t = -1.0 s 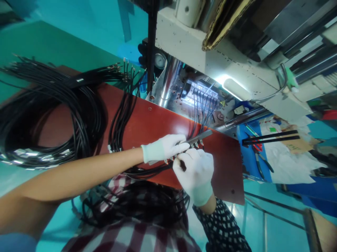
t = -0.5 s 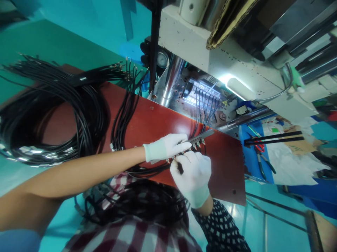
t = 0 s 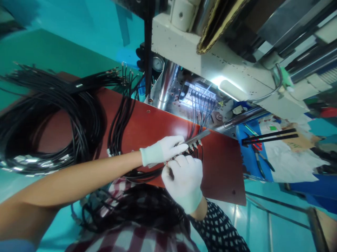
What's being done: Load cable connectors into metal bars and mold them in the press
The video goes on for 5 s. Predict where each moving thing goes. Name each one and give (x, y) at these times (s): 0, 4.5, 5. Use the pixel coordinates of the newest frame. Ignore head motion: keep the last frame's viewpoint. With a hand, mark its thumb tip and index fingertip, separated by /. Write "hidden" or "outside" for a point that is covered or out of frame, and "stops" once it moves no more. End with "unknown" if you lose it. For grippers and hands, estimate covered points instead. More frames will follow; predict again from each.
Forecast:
bunch of black cables with connectors: (147, 174) (194, 151) (192, 172)

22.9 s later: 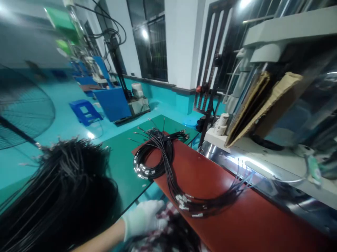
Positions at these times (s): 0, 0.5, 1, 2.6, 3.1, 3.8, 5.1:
slotted metal bar: hidden outside outside outside outside (232, 181) (226, 179)
bunch of black cables with connectors: (168, 168) (168, 168) (166, 158) hidden outside outside outside
left hand: (166, 222)/(162, 216) (163, 189)/(157, 198) (169, 146)/(162, 151) unknown

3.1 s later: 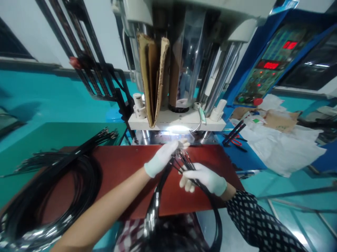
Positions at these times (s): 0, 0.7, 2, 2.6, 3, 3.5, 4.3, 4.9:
slotted metal bar: (246, 172) (169, 149) (163, 152) (162, 153) (161, 152) (161, 152) (164, 153) (165, 154)
bunch of black cables with connectors: (206, 190) (209, 195) (192, 202) (190, 199) (190, 202) (191, 204) (189, 196) (190, 198)
left hand: (179, 141)/(189, 140) (162, 151)/(160, 151) (161, 158)/(161, 167) (158, 160)/(160, 167) (158, 160)/(159, 169) (159, 162)/(157, 171) (159, 162)/(159, 171) (161, 164)/(158, 172)
right hand: (181, 171)/(179, 173) (178, 177)/(178, 182) (157, 181)/(158, 188) (159, 177)/(164, 179) (157, 177)/(162, 182) (158, 178)/(162, 181) (163, 175)/(166, 180) (161, 174)/(166, 179)

